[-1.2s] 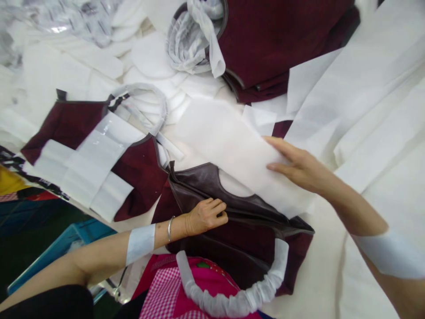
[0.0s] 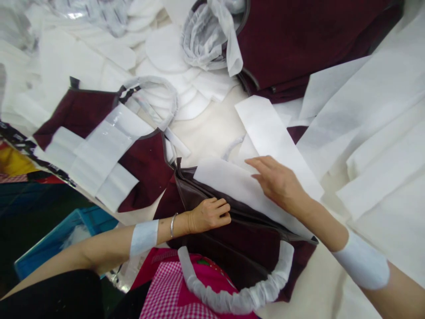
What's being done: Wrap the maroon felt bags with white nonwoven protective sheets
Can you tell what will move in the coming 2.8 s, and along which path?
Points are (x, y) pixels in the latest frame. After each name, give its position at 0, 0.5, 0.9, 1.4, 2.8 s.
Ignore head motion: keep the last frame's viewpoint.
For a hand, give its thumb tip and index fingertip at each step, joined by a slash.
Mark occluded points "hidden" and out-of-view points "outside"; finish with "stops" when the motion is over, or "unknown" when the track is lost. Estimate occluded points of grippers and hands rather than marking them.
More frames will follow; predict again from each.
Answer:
white shaped liner sheet: (242, 191) (231, 186) (232, 188) stops
white shaped liner sheet: (278, 144) (278, 144) (278, 144) (267, 158) (279, 151)
left hand: (225, 217)/(225, 218) (225, 215)/(226, 217) (226, 213)/(226, 214) (223, 204)/(229, 204) (216, 215)/(231, 213)
right hand: (262, 171)/(252, 156) (247, 181)/(243, 179) (246, 185)/(242, 181) (266, 152)/(275, 138) (287, 171)/(285, 169)

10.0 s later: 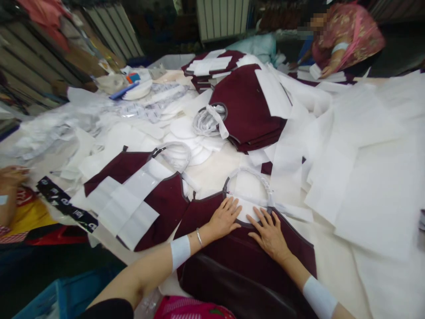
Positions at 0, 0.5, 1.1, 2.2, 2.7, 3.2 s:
long white nonwoven strip: (251, 173) (251, 173) (247, 183) (252, 175) (254, 172) (258, 166)
right hand: (252, 232)/(248, 216) (248, 212)/(246, 202) (250, 180)/(253, 181) (256, 166)/(258, 168) (260, 157)/(260, 159) (264, 148)/(265, 150)

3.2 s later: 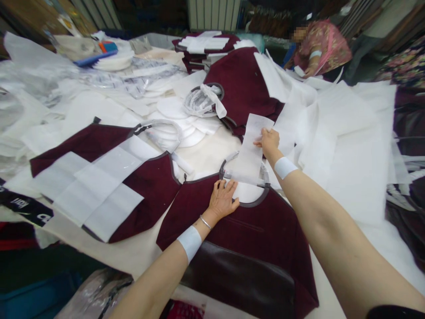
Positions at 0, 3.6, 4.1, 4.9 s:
long white nonwoven strip: (252, 149) (257, 242) (257, 242) (240, 233)

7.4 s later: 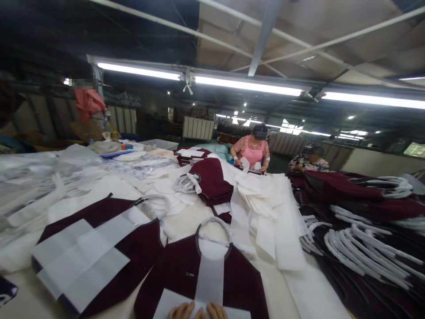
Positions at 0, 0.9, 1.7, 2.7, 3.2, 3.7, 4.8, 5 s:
long white nonwoven strip: (211, 275) hidden (207, 288) outside outside (202, 316) (206, 293) (206, 289)

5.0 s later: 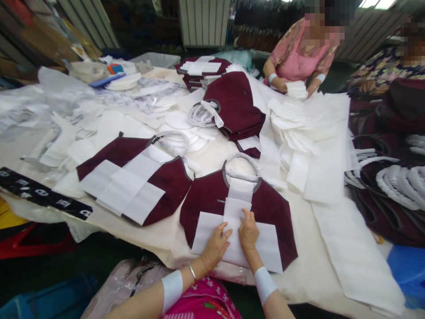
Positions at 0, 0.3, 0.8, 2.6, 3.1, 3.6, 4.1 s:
long white nonwoven strip: (237, 213) (238, 209) (240, 212) (240, 225) stops
left hand: (226, 243)/(232, 231) (232, 230)/(234, 231) (238, 224)/(243, 211) (238, 223)/(247, 214) (240, 229)/(247, 218) (242, 229)/(246, 214) (242, 229)/(245, 214)
right hand: (246, 219)/(243, 210) (245, 217)/(244, 210) (246, 215)/(244, 209) outside unknown

